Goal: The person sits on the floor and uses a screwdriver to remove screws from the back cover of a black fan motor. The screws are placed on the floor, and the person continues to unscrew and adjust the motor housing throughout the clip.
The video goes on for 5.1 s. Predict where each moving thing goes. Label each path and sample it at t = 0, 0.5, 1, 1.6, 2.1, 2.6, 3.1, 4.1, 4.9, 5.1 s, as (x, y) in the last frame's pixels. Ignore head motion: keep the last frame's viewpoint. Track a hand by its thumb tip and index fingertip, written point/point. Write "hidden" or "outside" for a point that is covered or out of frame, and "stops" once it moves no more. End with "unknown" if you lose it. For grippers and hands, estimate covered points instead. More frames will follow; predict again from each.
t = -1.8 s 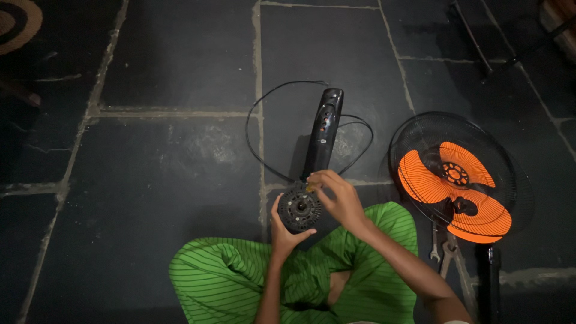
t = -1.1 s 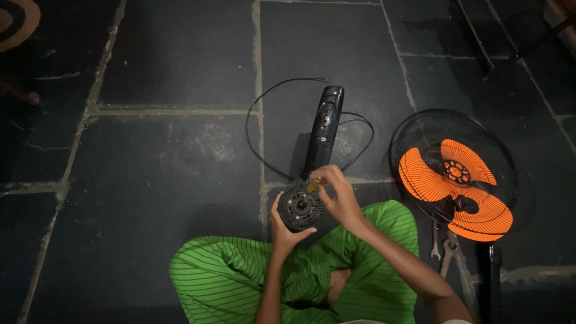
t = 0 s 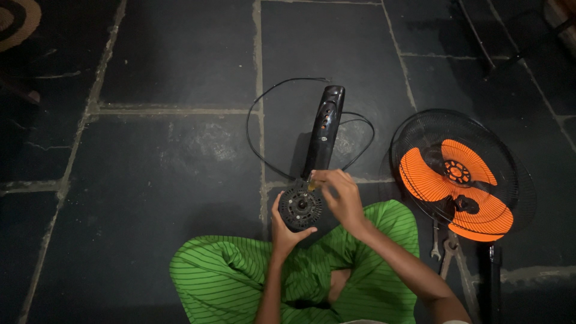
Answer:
yellow-handled screwdriver: (313, 184) (316, 184) (313, 187) (317, 182) (350, 199) (345, 187) (348, 190) (346, 195) (358, 201) (354, 204)
left hand: (317, 229)/(279, 194) (315, 229)/(278, 194) (316, 230)/(278, 194) (316, 229)/(279, 194) (315, 230)/(278, 195) (314, 230)/(277, 195) (315, 230)/(278, 196) (312, 231)/(275, 198) (286, 294)/(284, 279) (293, 289)/(296, 282)
right hand: (321, 186)/(314, 176) (321, 185)/(315, 173) (314, 185)/(316, 174) (327, 179)/(315, 172) (309, 201)/(306, 195) (304, 198)/(299, 190) (308, 197)/(300, 190) (351, 197)/(351, 188) (368, 198)/(366, 191) (362, 201)/(361, 196)

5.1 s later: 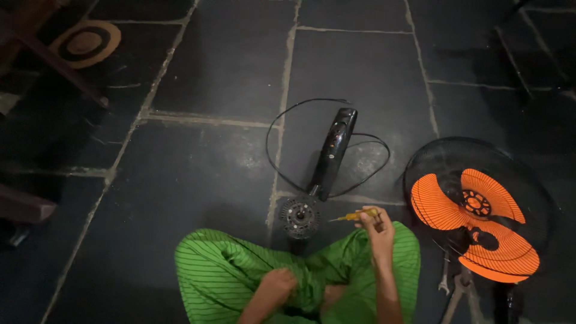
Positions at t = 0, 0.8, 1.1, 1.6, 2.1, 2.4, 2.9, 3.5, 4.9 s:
yellow-handled screwdriver: (356, 216) (355, 209) (340, 207) (337, 210) (336, 211) (343, 205) (341, 198) (322, 203) (311, 202)
left hand: (288, 292)/(292, 286) (309, 316)/(305, 298) (327, 312)/(328, 308) (349, 292)/(347, 291) (349, 302)/(343, 295) (354, 315)/(350, 310) (291, 250)/(271, 234) (306, 251)/(280, 204) (306, 249)/(280, 203)
right hand: (364, 214)/(364, 209) (360, 210)/(366, 200) (342, 210)/(349, 200) (341, 211)/(348, 202) (340, 211)/(346, 203) (346, 206)/(353, 198) (346, 202)/(353, 187) (324, 206)/(328, 195) (314, 205)/(309, 192)

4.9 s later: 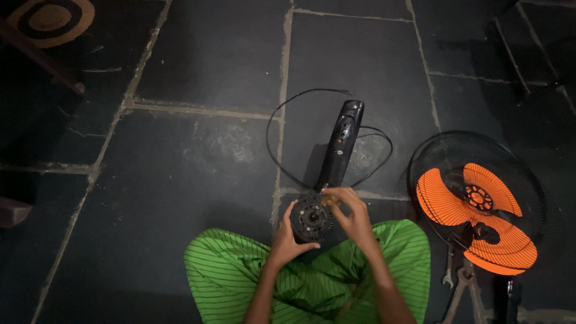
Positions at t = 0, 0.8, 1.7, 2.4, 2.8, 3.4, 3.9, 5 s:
yellow-handled screwdriver: (328, 201) (326, 197) (340, 194) (345, 215) (344, 215) (344, 216) (348, 217) (353, 195)
right hand: (330, 204)/(326, 190) (333, 199)/(329, 191) (339, 195)/(343, 185) (355, 222)/(359, 218) (353, 219)/(357, 217) (355, 223)/(357, 220) (361, 219)/(359, 218) (320, 209)/(314, 202)

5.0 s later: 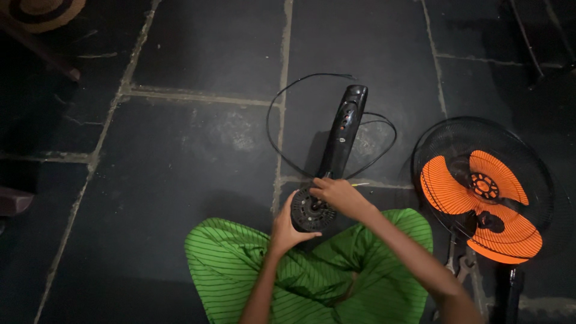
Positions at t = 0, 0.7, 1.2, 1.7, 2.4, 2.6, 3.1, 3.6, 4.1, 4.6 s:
yellow-handled screwdriver: (355, 184) (354, 178) (356, 178) (356, 173) (355, 176) (354, 175) (422, 189) (412, 202) (375, 187) (326, 195)
small silver screw: hidden hidden hidden hidden hidden hidden (381, 177) (375, 191) (373, 193) (369, 198)
right hand: (321, 199)/(315, 192) (322, 200)/(318, 194) (319, 201)/(316, 194) (326, 198)/(319, 195) (325, 201)/(317, 194) (322, 202)/(313, 191) (379, 186)/(382, 180) (371, 197)/(378, 192) (372, 189)/(375, 176) (325, 202)/(326, 185)

